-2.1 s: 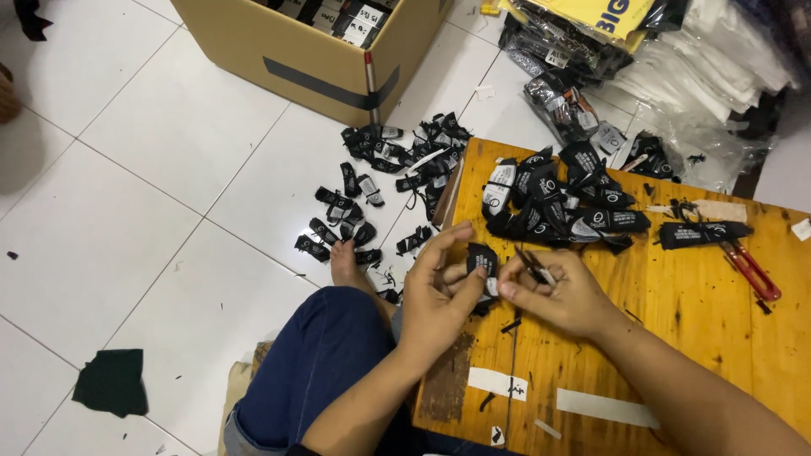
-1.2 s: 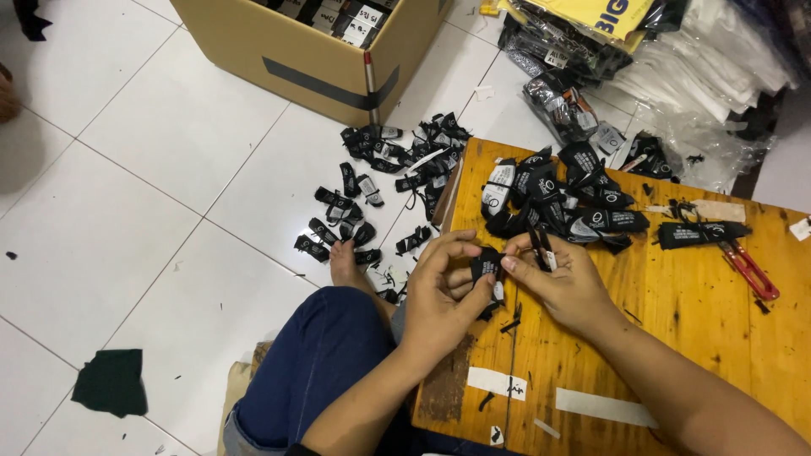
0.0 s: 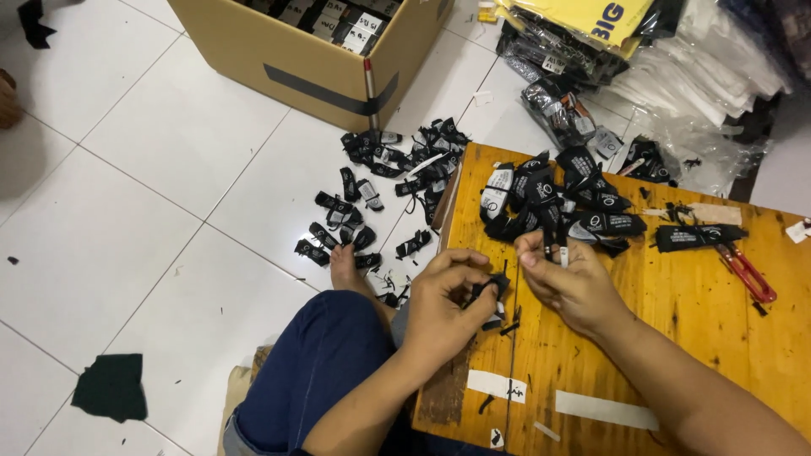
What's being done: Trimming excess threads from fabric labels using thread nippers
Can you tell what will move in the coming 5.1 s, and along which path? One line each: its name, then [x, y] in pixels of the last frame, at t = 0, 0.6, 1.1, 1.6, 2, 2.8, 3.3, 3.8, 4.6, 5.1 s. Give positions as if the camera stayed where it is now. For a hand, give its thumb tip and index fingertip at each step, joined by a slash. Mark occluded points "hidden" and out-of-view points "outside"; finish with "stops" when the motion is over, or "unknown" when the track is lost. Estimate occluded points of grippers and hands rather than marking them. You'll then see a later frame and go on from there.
black fabric label bundle: [488, 298] [483, 298] [468, 278] [468, 276] [470, 277] [462, 275] [462, 277] [463, 277] [467, 276] [471, 281]
black thread nippers: [555, 244] [560, 233] [554, 239] [535, 264] [546, 252] [506, 277] stops
left hand: [493, 287]/[490, 281] [494, 294]/[494, 291] [484, 274]/[477, 271] [479, 267]/[485, 274] [494, 281]/[485, 278] [482, 270]/[487, 273] [484, 275]/[487, 273] [485, 276]/[488, 271] [484, 275]/[490, 272] [492, 282]/[496, 285]
right hand: [521, 257]/[515, 250] [550, 234]/[540, 256] [542, 243]/[535, 263] [495, 277]/[495, 265] [506, 267]/[506, 260] [511, 264]/[514, 310] [508, 266]/[525, 310] stops

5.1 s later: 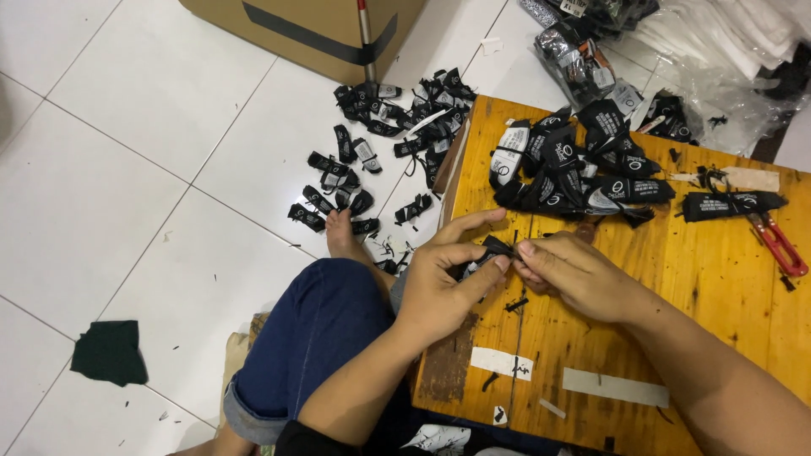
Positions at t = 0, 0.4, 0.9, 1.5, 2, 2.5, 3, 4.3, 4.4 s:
black fabric label bundle: [483, 257] [484, 257] [484, 257] [484, 258] [485, 259] [490, 266] [499, 264] [491, 261] [491, 259]
black thread nippers: [516, 255] [516, 256] [515, 254] [514, 254] [515, 255] [556, 245] [566, 235] stops
left hand: [506, 259]/[510, 262] [508, 260]/[509, 268] [509, 261]/[513, 267] [512, 263]/[515, 267] [512, 263]/[515, 267] [467, 232]/[512, 244] [503, 262]/[487, 199] [501, 256]/[502, 255] [504, 256]/[502, 256]
right hand: [522, 242]/[543, 289] [521, 241]/[547, 290] [520, 239]/[544, 289] [522, 244]/[544, 291] [518, 242]/[545, 292] [507, 263]/[507, 238] [512, 257]/[520, 239] [520, 247]/[520, 238] [522, 243]/[517, 228]

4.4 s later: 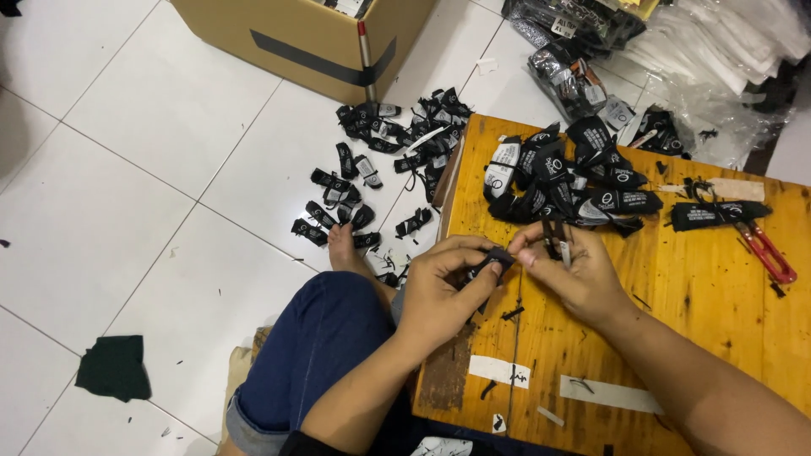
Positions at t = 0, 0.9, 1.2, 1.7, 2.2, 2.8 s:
black thread nippers: [556, 241] [563, 231] [588, 212] [549, 242] [576, 221] [518, 253]
left hand: [496, 265]/[494, 265] [500, 273]/[501, 270] [499, 270]/[500, 272] [502, 271]/[504, 273] [498, 263]/[492, 264] [491, 259]/[493, 249]
right hand: [513, 253]/[508, 238] [516, 238]/[516, 229] [547, 220]/[538, 217] [514, 253]/[511, 242] [558, 222]/[549, 229] [528, 247]/[520, 286]

